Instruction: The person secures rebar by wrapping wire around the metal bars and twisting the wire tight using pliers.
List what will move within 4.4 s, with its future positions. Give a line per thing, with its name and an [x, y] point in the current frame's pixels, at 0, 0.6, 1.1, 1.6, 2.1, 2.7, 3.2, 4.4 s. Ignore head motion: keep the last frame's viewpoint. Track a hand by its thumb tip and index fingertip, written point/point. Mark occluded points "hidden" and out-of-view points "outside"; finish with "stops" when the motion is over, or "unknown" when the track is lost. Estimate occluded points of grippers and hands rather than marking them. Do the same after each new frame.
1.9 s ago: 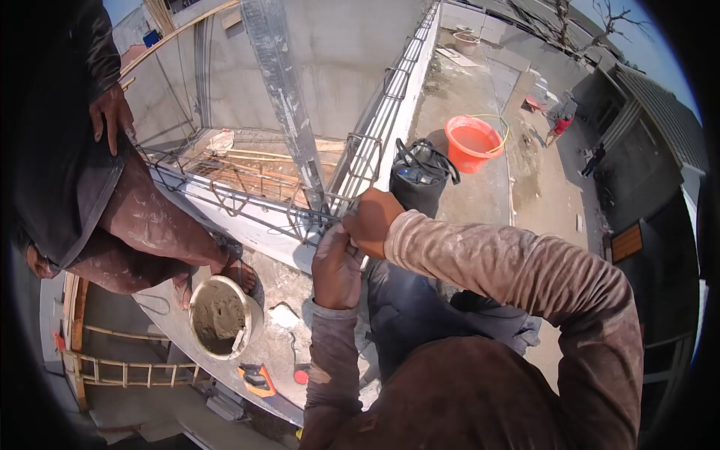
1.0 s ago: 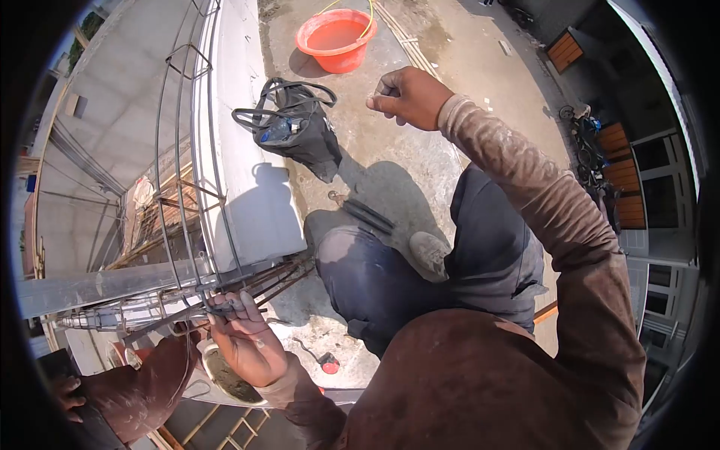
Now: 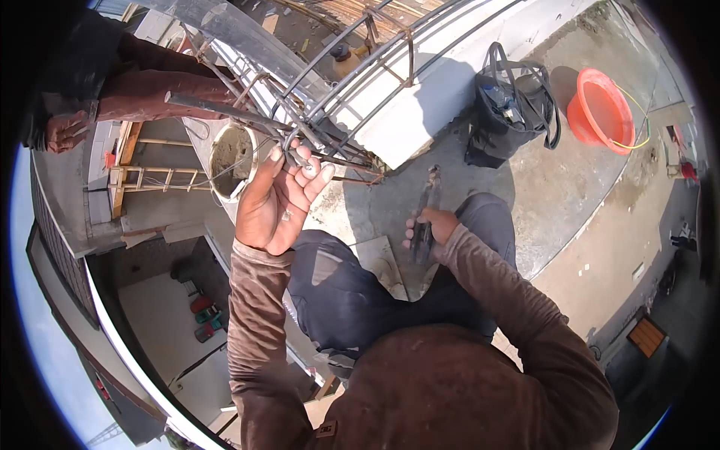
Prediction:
long steel pliers: [428, 211] [494, 219] [509, 250] [156, 290] [182, 227] [135, 203] [131, 203] [173, 197]
thin tie wire: [298, 152] [296, 153] [297, 153] [295, 160] [281, 166] [273, 165] [265, 163] [291, 158]
left hand: [271, 156]/[290, 143] [274, 157]/[294, 143] [275, 157]/[294, 144] [273, 157]/[293, 150] [273, 162]/[289, 150] [293, 166]/[310, 151] [274, 163]/[298, 148] [275, 161]/[298, 153]
right hand: [418, 215]/[413, 214] [492, 247]/[479, 231] [509, 275]/[509, 260] [459, 228]/[465, 203] [352, 297]/[390, 274] [227, 267]/[262, 276] [227, 272]/[249, 199] [310, 256]/[362, 201]

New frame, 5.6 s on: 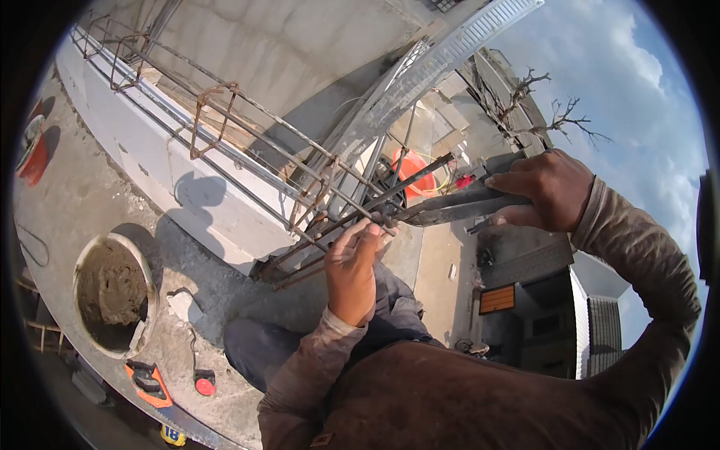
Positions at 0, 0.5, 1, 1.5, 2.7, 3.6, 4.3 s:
long steel pliers: [459, 206] [465, 215] [472, 214] [469, 217] [505, 214] [499, 273] [470, 260]
thin tie wire: [385, 218] [401, 225] [421, 234] [427, 240] hidden hidden hidden
left hand: [375, 231]/[378, 220] [433, 181]/[430, 157] [441, 152]/[424, 143] [489, 168]/[484, 155] [493, 215]/[495, 203] [487, 266]/[484, 261] [442, 265]/[437, 268]
right hand: [502, 220]/[505, 194] [507, 239]/[519, 207] [508, 233]/[523, 208] [504, 232]/[516, 212] [517, 242]/[538, 208] [507, 292]/[492, 280] [480, 285]/[475, 268]

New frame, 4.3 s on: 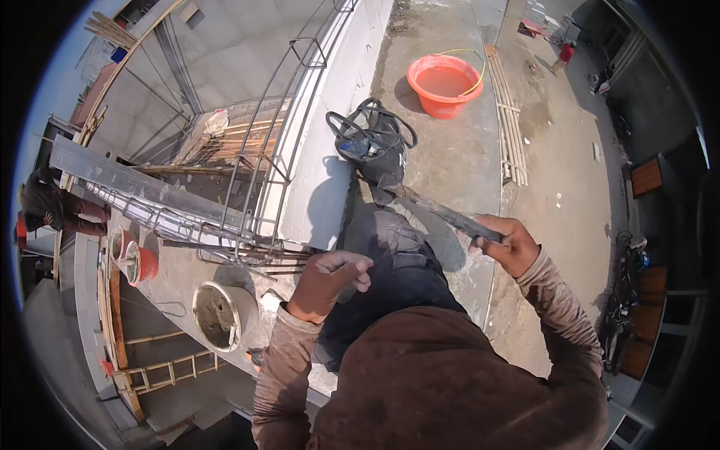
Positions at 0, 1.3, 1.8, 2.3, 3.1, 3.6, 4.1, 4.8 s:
long steel pliers: [452, 216] [431, 223] hidden hidden hidden hidden hidden hidden
thin tie wire: hidden hidden [316, 228] [278, 278] [280, 222] [254, 218] [226, 232] [225, 253]
left hand: [354, 259]/[362, 258] [359, 233]/[368, 240] [330, 258]/[328, 244] [252, 281]/[267, 273] [202, 247]/[194, 255] [207, 249]/[199, 259] [224, 275]/[228, 269] [216, 258]/[227, 242]
right hand: [483, 252]/[463, 228] [436, 243]/[440, 233] [325, 226]/[321, 238] [293, 274]/[293, 282] [294, 217]/[295, 228] [263, 215]/[270, 217] [237, 226]/[241, 222] [234, 247]/[226, 241]

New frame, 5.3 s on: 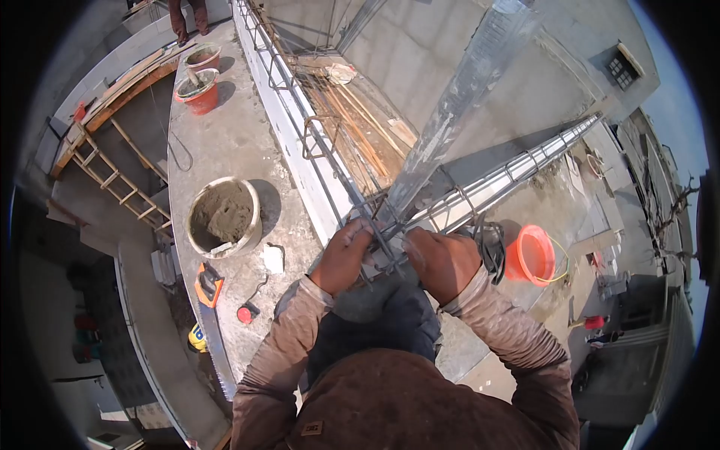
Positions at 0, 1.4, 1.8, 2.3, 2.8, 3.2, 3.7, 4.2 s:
long steel pliers: hidden hidden hidden hidden hidden [469, 337] [463, 326] [460, 320]
thin tie wire: [385, 243] [374, 252] [370, 248] [372, 246] [376, 238] [375, 241] [376, 244] [373, 233]
left hand: [370, 232]/[384, 230] [369, 252]/[369, 234] [369, 244]/[368, 233] [372, 251]/[370, 235] [370, 244]/[372, 236] [370, 236]/[375, 235] [373, 233]/[371, 233] [380, 244]/[370, 243]
right hand: [413, 254]/[416, 243] [381, 278]/[378, 255] [367, 290]/[370, 261] [373, 305]/[369, 277] [381, 263]/[387, 250] [358, 282]/[375, 264] [407, 358]/[408, 335] [443, 328]/[448, 325]

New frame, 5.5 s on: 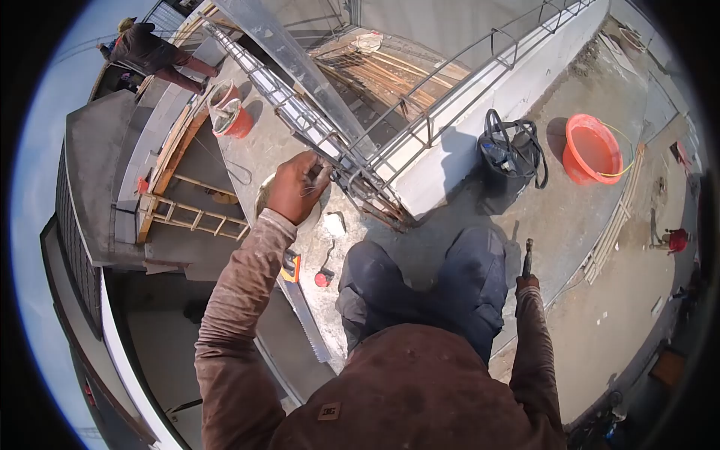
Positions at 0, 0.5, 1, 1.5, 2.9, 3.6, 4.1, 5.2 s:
long steel pliers: [528, 263] [536, 363] [562, 348] [555, 309] [256, 175] [261, 182] [266, 194] [273, 193]
left hand: [329, 175]/[320, 172] [317, 170]/[325, 174] [317, 177]/[324, 187] [318, 172]/[325, 181] [319, 189]/[304, 197] [323, 198]/[310, 201] [329, 199]/[316, 194] [322, 195]/[322, 205]
right hand: [518, 277]/[521, 279] [521, 388]/[529, 392] [541, 379]/[542, 384] [540, 362]/[539, 361] [244, 217]/[263, 193] [249, 218]/[266, 199] [256, 208]/[263, 207] [249, 224]/[262, 240]

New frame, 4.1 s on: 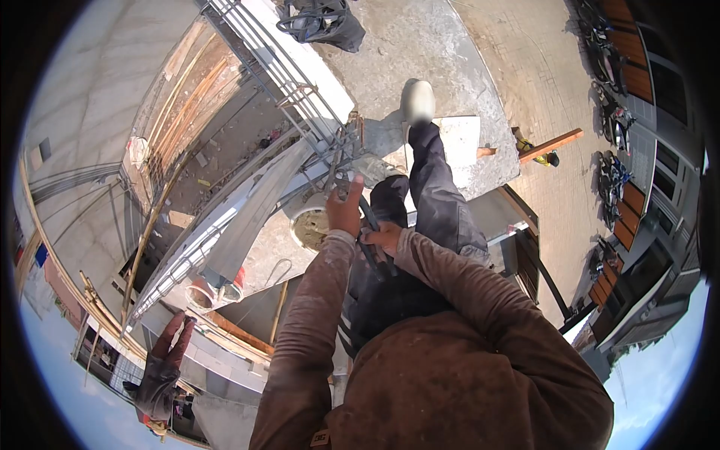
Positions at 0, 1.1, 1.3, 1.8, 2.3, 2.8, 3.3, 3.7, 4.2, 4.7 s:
long steel pliers: [367, 225] [367, 221] [369, 218] [379, 220] [378, 215] [375, 217] stops
left hand: [358, 179]/[340, 191] [359, 184]/[364, 184] [359, 183]/[367, 185] [368, 178]/[371, 189] [364, 176]/[370, 185] [360, 177]/[368, 187] [365, 176]/[371, 187] [357, 182]/[368, 189] stops
right hand: [360, 239]/[356, 235] [369, 247]/[380, 237] [372, 250]/[388, 236] [385, 244]/[397, 233] [390, 237]/[400, 223] [382, 244]/[392, 233] [380, 241]/[393, 234] [373, 247]/[382, 241] [371, 246]/[376, 251] [380, 245]/[391, 231]

